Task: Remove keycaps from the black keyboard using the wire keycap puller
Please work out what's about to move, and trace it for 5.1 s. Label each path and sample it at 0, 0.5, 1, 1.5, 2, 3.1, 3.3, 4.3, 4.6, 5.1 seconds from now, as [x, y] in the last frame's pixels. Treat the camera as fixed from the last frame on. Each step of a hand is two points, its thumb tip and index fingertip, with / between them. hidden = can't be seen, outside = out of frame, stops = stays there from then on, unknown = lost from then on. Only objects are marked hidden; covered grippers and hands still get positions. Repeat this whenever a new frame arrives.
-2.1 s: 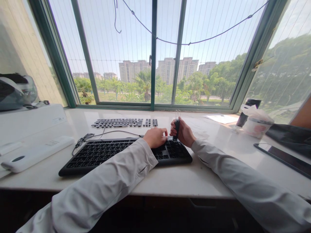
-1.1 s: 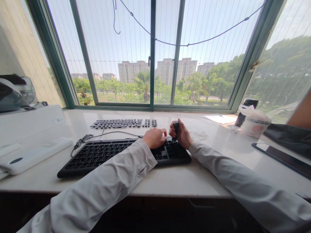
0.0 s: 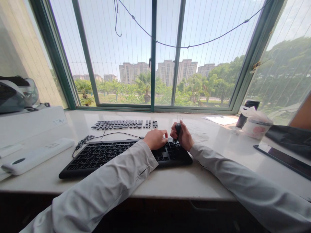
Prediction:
black-handled wire keycap puller: [178, 129] [175, 131] [177, 129] [173, 133] [176, 130] [170, 134] [170, 134] [177, 138] stops
right hand: [180, 120]/[176, 131] [178, 123]/[173, 135] [180, 118]/[176, 129] [175, 124]/[173, 138] [178, 121]/[174, 133] [172, 128]/[172, 141] [172, 129]/[171, 140] [174, 143]/[177, 143] stops

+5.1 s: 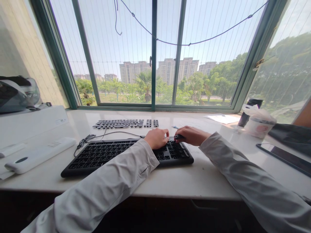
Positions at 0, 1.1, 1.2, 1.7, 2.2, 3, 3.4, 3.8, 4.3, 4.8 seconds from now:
black-handled wire keycap puller: [178, 137] [183, 128] [183, 126] [179, 131] [178, 130] [172, 126] [177, 125] [170, 128] [172, 127] [177, 125]
right hand: [176, 142]/[178, 141] [182, 114]/[178, 123] [185, 112]/[179, 122] [176, 119]/[178, 124] [175, 121]/[177, 125] [165, 127]/[168, 130] [172, 123]/[174, 127] [162, 129]/[166, 131] [164, 127]/[169, 130] [172, 121]/[173, 126]

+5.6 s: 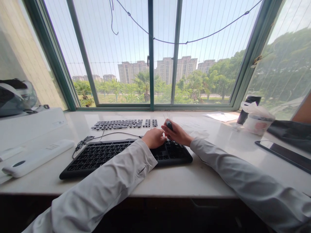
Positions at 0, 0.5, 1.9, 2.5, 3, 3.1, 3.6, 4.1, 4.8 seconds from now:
black-handled wire keycap puller: [170, 127] [167, 128] [174, 125] [169, 126] [178, 123] [183, 120] [176, 125] stops
right hand: [162, 127]/[166, 130] [161, 129]/[166, 130] [168, 122]/[170, 127] [163, 126]/[167, 129] [170, 121]/[174, 125] [176, 116]/[178, 120] [171, 121]/[173, 125] [169, 124]/[171, 128] [168, 123]/[172, 129]

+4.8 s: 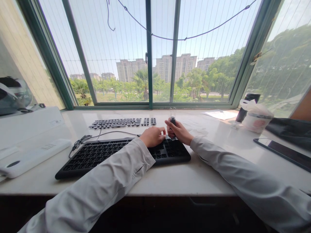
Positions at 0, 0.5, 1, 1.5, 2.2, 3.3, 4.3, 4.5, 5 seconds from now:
right hand: [166, 121]/[170, 127] [167, 122]/[172, 126] [168, 122]/[172, 128] [167, 125]/[171, 131] [166, 126]/[170, 131] [166, 126]/[170, 132] [167, 124]/[171, 130] [165, 126]/[169, 132] [165, 129]/[168, 134]

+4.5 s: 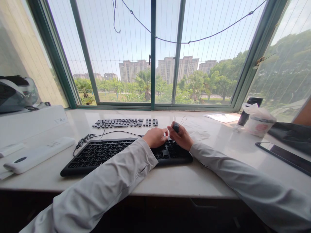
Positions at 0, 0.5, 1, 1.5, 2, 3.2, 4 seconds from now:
black-handled wire keycap puller: [176, 128] [175, 130] [175, 130] [174, 132] [177, 126] [176, 129] [189, 121]
left hand: [167, 138]/[166, 137] [167, 138]/[165, 137] [167, 137]/[165, 137] [167, 137]/[165, 136] [167, 138]/[167, 137] [168, 138]/[166, 137] [173, 140]/[176, 139]
right hand: [168, 127]/[171, 133] [167, 130]/[171, 135] [168, 129]/[172, 135] [166, 132]/[172, 136] [170, 125]/[173, 131] [169, 127]/[173, 132] [182, 112]/[187, 121]

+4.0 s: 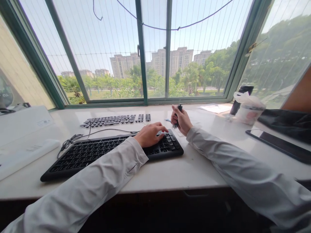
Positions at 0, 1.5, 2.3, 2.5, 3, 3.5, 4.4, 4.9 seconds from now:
black-handled wire keycap puller: [179, 113] [173, 119] [173, 116] [173, 117] [172, 119] [168, 120] [167, 119] [163, 119]
left hand: [164, 134]/[168, 133] [156, 129]/[160, 129] [156, 130]/[160, 130] stops
right hand: [172, 105]/[177, 113] [173, 105]/[170, 116] [174, 102]/[166, 111] [172, 102]/[170, 115] [166, 108]/[172, 118] [161, 113]/[167, 120] [160, 115]/[164, 119] [155, 117]/[161, 123]

